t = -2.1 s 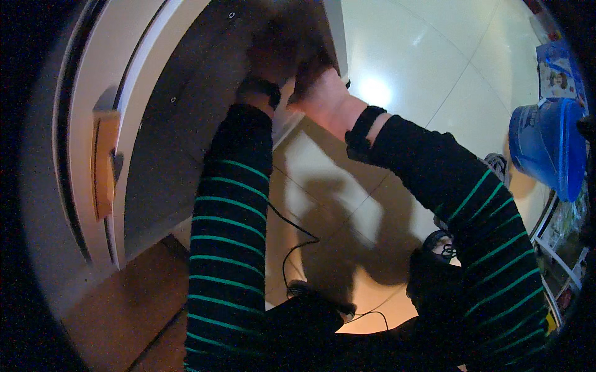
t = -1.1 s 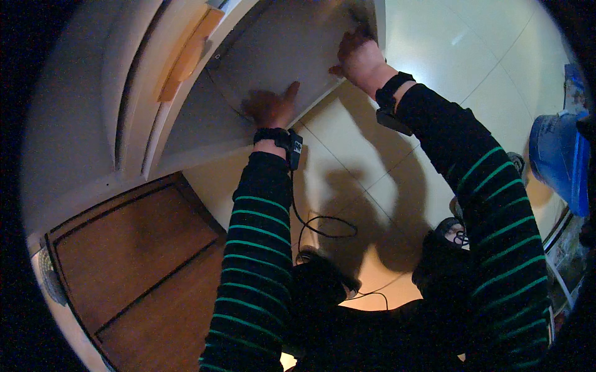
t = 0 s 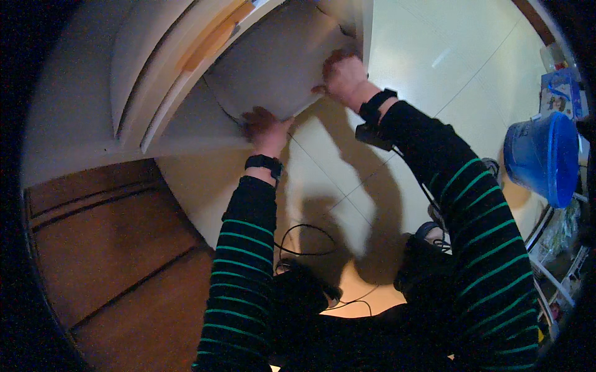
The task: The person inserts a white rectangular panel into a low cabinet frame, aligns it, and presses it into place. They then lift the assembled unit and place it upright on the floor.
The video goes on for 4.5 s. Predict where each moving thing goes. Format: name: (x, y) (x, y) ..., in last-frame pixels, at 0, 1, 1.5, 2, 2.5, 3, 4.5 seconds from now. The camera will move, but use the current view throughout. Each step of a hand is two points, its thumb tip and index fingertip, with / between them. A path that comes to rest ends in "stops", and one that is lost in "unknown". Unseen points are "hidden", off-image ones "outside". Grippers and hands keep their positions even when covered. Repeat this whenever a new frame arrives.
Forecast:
white rectangular panel: (275, 65) (285, 61) (275, 80) (279, 63) stops
left hand: (292, 120)/(252, 106) (285, 121)/(264, 97) (276, 119)/(260, 101) (290, 140)/(277, 129) (267, 123)/(266, 105) (215, 152)/(219, 121) unknown
right hand: (317, 92)/(332, 76) (305, 68)/(315, 37) (302, 69)/(307, 30) (349, 115)/(357, 91) (376, 213)/(373, 153) (363, 225)/(370, 160) unknown

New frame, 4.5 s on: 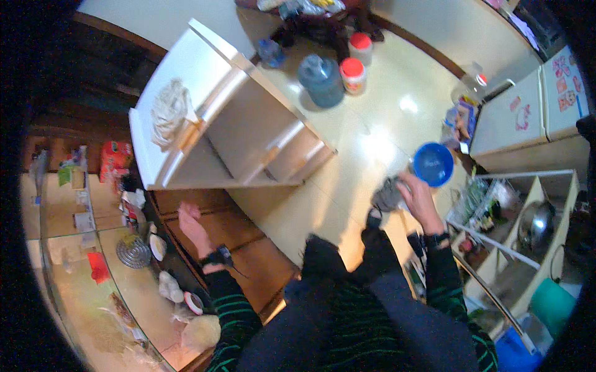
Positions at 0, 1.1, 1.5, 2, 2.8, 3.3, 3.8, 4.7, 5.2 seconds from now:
white plastic storage cabinet: (228, 126) (213, 105) (209, 105) (210, 108) (220, 107) (221, 111) (214, 129) (220, 125) (246, 104)
crumpled beige cloth: (170, 113) (170, 113) (174, 109) (171, 107) (188, 112) (195, 129) (181, 153) (179, 152) (175, 131)
left hand: (181, 210)/(185, 203) (145, 159)/(143, 146) (149, 159)/(144, 147) (159, 172)/(145, 162) (181, 193)/(180, 183) (212, 195)/(205, 195) (211, 196)/(205, 202) (210, 173)/(207, 176) (209, 168)/(208, 165)
right hand: (400, 187)/(402, 177) (252, 52)/(260, 36) (216, 53)/(224, 30) (216, 46)/(206, 25) (220, 47)/(209, 29) (218, 31)/(220, 32) (203, 31)/(199, 38) (213, 17)/(206, 39) outside

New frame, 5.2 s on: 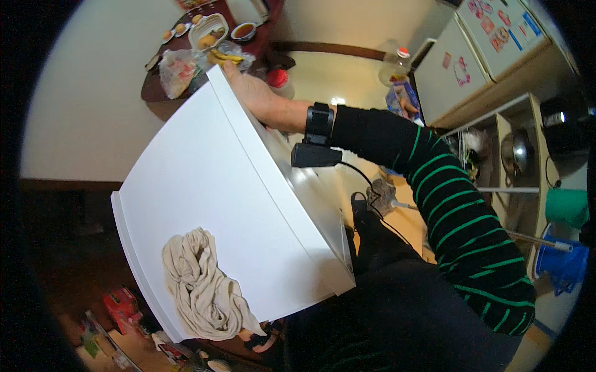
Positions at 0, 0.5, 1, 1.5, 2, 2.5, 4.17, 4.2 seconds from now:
white plastic storage cabinet: (233, 209) (317, 192) (287, 278) (220, 313) (213, 278) (197, 195) (170, 145) (170, 146)
crumpled beige cloth: (205, 286) (254, 296) (259, 318) (247, 328) (249, 304) (231, 251) (183, 196) (183, 194)
left hand: (237, 283)/(231, 279) (271, 291)/(262, 279) (242, 309)/(243, 286) (188, 300)/(187, 284) (192, 300)/(188, 284) (188, 261)/(185, 247) (179, 233)/(177, 225) (178, 233)/(176, 225)
right hand: (223, 62)/(215, 91) outside/(348, 11) unknown

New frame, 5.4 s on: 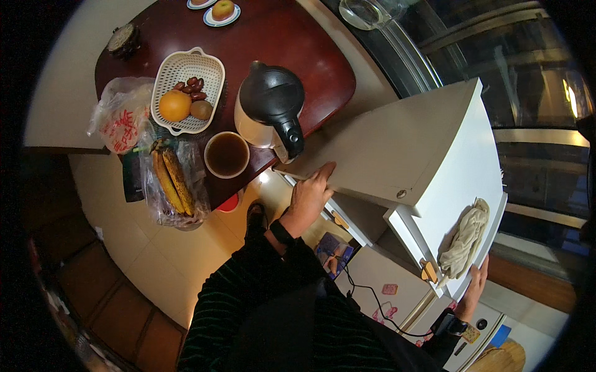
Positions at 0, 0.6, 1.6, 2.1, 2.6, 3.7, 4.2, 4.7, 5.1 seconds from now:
white plastic storage cabinet: (410, 186) (415, 179) (439, 188) (419, 173) (406, 181) (402, 181) (400, 182) (396, 178) (395, 178)
crumpled beige cloth: (464, 240) (465, 233) (497, 241) (456, 202) (460, 200) (462, 201) (462, 206) (460, 203) (458, 197)
left hand: (330, 189)/(331, 166) (329, 184)/(329, 159) (312, 158)/(312, 150) (302, 136)/(286, 133) (313, 137)/(295, 142) (316, 142)/(295, 139) (310, 144)/(301, 141) (309, 150)/(303, 143) (309, 142)/(304, 136)
right hand: (475, 266)/(485, 250) (473, 269)/(483, 252) (465, 263)/(481, 241) (414, 268)/(435, 258) (413, 263)/(439, 248) (409, 255)/(434, 240) (414, 253)/(414, 252) (400, 249)/(406, 245) (403, 245)/(408, 237)

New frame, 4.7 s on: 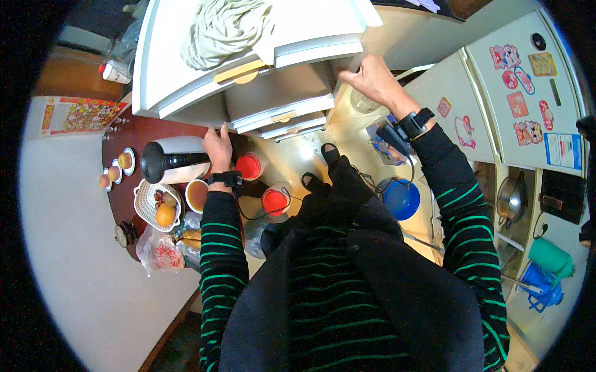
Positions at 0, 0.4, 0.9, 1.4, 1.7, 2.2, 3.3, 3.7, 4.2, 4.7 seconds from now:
white plastic storage cabinet: (256, 60) (256, 61) (254, 53) (247, 49) (250, 52) (235, 65) (241, 68) (327, 193) stops
left hand: (226, 125)/(220, 127) (221, 123)/(216, 124) (224, 122)/(219, 127) (222, 121)/(218, 125) (225, 118)/(221, 123) (232, 113)/(228, 118) (250, 134)/(241, 134) (286, 222)/(279, 217) (336, 264)/(331, 256) (339, 282)/(335, 273)
right hand: (346, 77)/(354, 65) (337, 74)/(339, 62) (337, 71)/(339, 59) (342, 76)/(346, 71) (347, 71)/(356, 76) (361, 61)/(361, 61) (359, 72)/(366, 72) (390, 170)/(392, 144) (429, 246)/(437, 228) (418, 283)/(427, 272)

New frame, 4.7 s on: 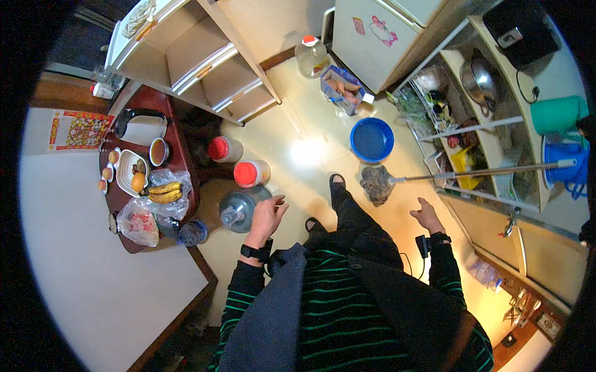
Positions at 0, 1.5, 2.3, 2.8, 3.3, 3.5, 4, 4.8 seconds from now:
left hand: (285, 206)/(281, 198) (263, 258)/(261, 252) (308, 267)/(304, 261) (334, 270)/(329, 263) (334, 278)/(329, 274) (330, 279)/(325, 275) (322, 280)/(316, 276) (327, 277)/(322, 273)
right hand: (410, 213)/(419, 197) (386, 284)/(393, 277) (401, 294)/(406, 292) (413, 297)/(414, 297) (426, 286)/(425, 281) (428, 281)/(429, 276) (420, 288)/(420, 286) (418, 287)/(419, 290)

